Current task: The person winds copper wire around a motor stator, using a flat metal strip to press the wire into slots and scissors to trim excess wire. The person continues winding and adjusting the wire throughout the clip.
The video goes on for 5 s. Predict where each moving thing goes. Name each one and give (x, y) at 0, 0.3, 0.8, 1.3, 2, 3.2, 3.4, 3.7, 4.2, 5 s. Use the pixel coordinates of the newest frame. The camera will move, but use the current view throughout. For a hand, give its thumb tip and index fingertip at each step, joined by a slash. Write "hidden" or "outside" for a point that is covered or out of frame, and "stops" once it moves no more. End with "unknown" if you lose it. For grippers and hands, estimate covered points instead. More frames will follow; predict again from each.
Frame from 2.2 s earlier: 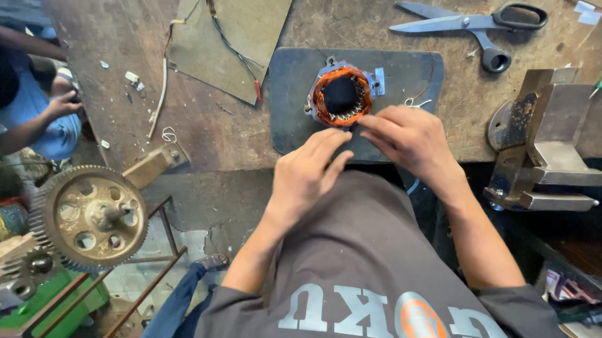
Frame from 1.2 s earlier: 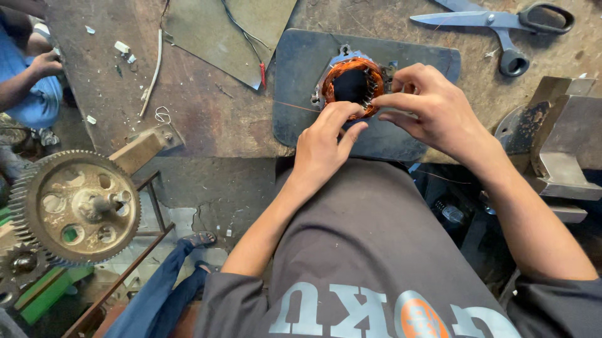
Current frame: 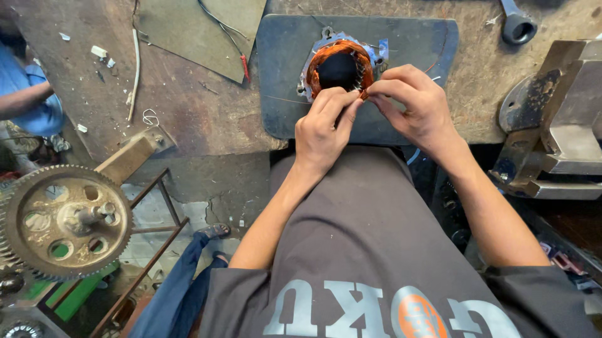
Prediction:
black-handled scissors: (513, 14) (513, 14) (513, 14) (513, 14) outside outside outside (552, 200) (378, 195) (353, 135)
olive insulation sheet: (202, 28) (202, 28) (202, 28) (202, 28) (202, 28) outside outside (159, 30) (147, 80) (232, 128)
copper-wound motor stator: (340, 69) (350, 68) (350, 50) (329, 78) (354, 54) stops
left hand: (358, 104)/(354, 94) (348, 109)/(359, 91) (356, 103)/(358, 91) (347, 156)/(339, 142) (313, 221)/(313, 214) (244, 38)/outside (251, 75)/(224, 38) (244, 124)/(203, 96) (208, 150)/(213, 145) (250, 173)/(255, 177)
right hand: (374, 99)/(373, 88) (374, 101)/(372, 87) (365, 96)/(365, 82) (357, 147)/(352, 136) (537, 45)/(530, 27) outside outside (546, 206)/(538, 171) (323, 216)/(338, 201) (321, 169)/(329, 157)

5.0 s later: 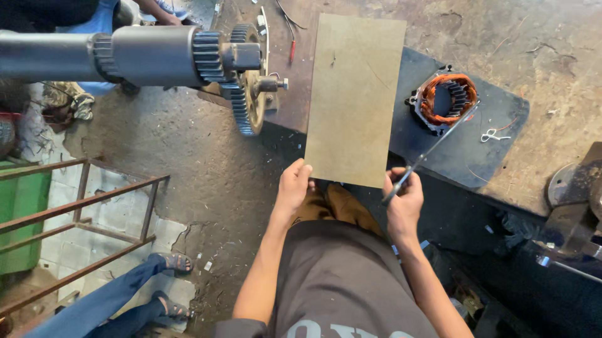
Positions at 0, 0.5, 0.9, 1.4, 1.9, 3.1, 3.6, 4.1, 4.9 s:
black-handled scissors: (420, 161) (375, 264) (343, 240) (327, 232) (329, 229) (333, 200) (335, 195) (337, 184) (337, 172)
olive insulation sheet: (355, 100) (351, 115) (348, 136) (341, 159) (343, 162) (350, 147) (351, 133) (355, 131) (362, 123)
left hand: (311, 165)/(310, 173) (327, 182)/(324, 164) (325, 188)/(323, 167) (322, 194)/(322, 172) (324, 193)/(323, 170) (327, 194)/(325, 171) (329, 159)/(327, 139) (332, 165)/(330, 145) (331, 155)/(329, 136)
right hand: (384, 179)/(392, 173) (374, 310)/(372, 295) (332, 280)/(333, 268) (313, 266)/(318, 254) (316, 266)/(321, 255) (321, 239)/(325, 232) (326, 234)/(329, 228) (324, 220)/(328, 217) (323, 211)/(327, 207)

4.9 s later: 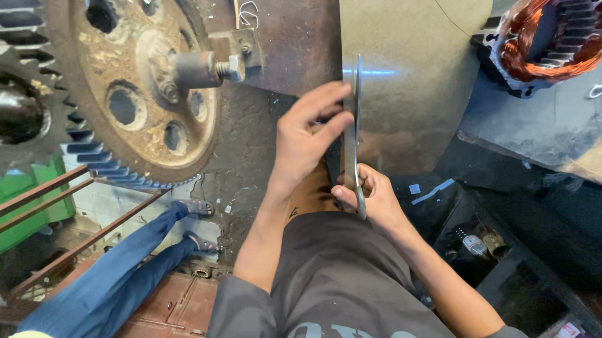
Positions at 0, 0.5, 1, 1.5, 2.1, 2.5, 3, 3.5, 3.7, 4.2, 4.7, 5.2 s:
black-handled scissors: (357, 146) (359, 137) (356, 116) (355, 72) outside outside (377, 162) (392, 129) (374, 201) (357, 216) (356, 210) (353, 205)
olive insulation sheet: (409, 80) (419, 70) (428, 45) (422, 16) (406, 9) stops
narrow olive strip: hidden hidden hidden (346, 90) (317, 24) (303, 109) (332, 136) (341, 78) (342, 86) (345, 124) (346, 129) (346, 136)
left hand: (347, 116)/(344, 86) (355, 79)/(353, 46) (351, 79)/(350, 44) (349, 41)/outside (318, 36)/outside (295, 80)/(282, 27) (312, 91)/(306, 45) (332, 174)/(335, 154) (337, 171)/(340, 152) (344, 168)/(343, 138) (345, 170)/(345, 140) (344, 186)/(344, 157)
right hand: (336, 190)/(342, 181) (334, 183)/(341, 177) (331, 167)/(339, 162) (330, 130)/(338, 128) outside/(355, 2) outside (326, 201)/(336, 188) (347, 174)/(352, 165) (343, 240)/(345, 231) (334, 255)/(340, 245) (336, 247)/(339, 244) (332, 243)/(336, 238)

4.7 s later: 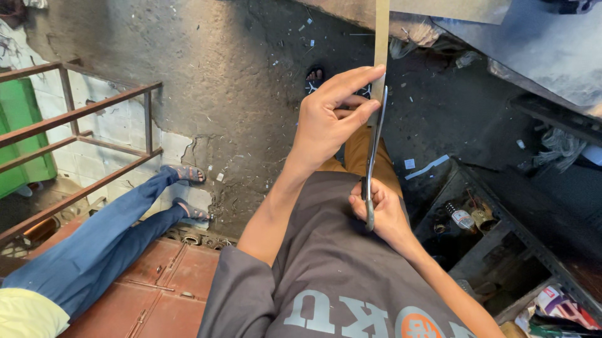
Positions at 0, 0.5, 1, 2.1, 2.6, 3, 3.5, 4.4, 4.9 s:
black-handled scissors: (373, 161) (372, 156) (373, 150) (375, 160) (380, 162) (393, 163) (412, 157) (432, 162) (449, 187)
narrow olive strip: (380, 56) (379, 64) (381, 66) (396, 69) (415, 75) (451, 74) (518, 88) (509, 201) (517, 210)
left hand: (374, 106)/(378, 69) (372, 123)/(376, 88) (370, 134)/(375, 100) (378, 132)/(385, 96) (376, 159)/(387, 129) (430, 103)/(454, 55) (485, 114)/(544, 52) (579, 128)/outside (573, 143)/outside
right hand: (351, 199)/(354, 196) (348, 194)/(351, 189) (349, 189)/(352, 184) (342, 196)/(348, 196) (343, 202)/(351, 194) (347, 200)/(357, 188) (356, 195)/(368, 183) (366, 199)/(382, 184) (375, 239)/(385, 184)

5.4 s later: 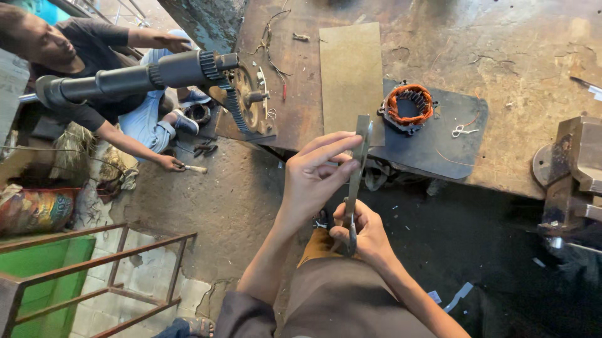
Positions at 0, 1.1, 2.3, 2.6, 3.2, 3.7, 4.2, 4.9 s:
black-handled scissors: (356, 195) (363, 160) (479, 63) stops
narrow olive strip: (356, 178) (282, 161) (269, 264) (240, 250) (263, 196) (417, 143) (435, 138) (451, 134)
copper-wound motor stator: (408, 106) (408, 106) (408, 106) (408, 106) (408, 106) (408, 106) (423, 108) (423, 113)
left hand: (354, 164)/(356, 138) (278, 183)/(276, 165) (272, 261)/(260, 258) (253, 249)/(254, 244) (256, 191)/(259, 190) (392, 137)/(393, 132) (430, 95)/(422, 86) (383, 105)/(383, 105)
right hand: (331, 232)/(338, 215) (336, 201)/(344, 174) (307, 265)/(298, 268) (324, 154)/(320, 158) (366, 127)/(363, 133) (433, 129)/(427, 97) (601, 149)/(585, 152) (449, 130)/(453, 130)

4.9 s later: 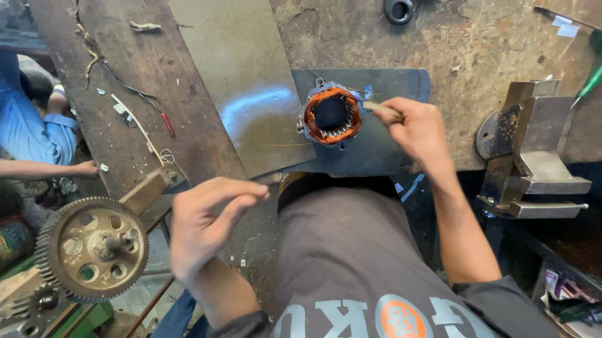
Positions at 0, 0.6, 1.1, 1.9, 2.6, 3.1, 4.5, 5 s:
black-handled scissors: (399, 9) (399, 9) (399, 9) (399, 9) (399, 9) outside (426, 154) (428, 150)
narrow olive strip: (384, 111) (420, 151) (425, 133) (432, 112) (392, 27) (417, 7) (531, 70) (534, 62)
left hand: (258, 197)/(262, 181) (388, 142)/(387, 122) (406, 122)/(410, 113) (439, 110)/(438, 96) (389, 31)/outside (385, 9)/outside (494, 72)/(487, 62) (489, 76)/(480, 68)
right hand: (381, 108)/(386, 102) (433, 148)/(432, 143) (429, 136)/(427, 127) (438, 122)/(429, 110) (427, 38)/(420, 35) outside (404, 195)/(409, 189) (407, 182)/(411, 181)

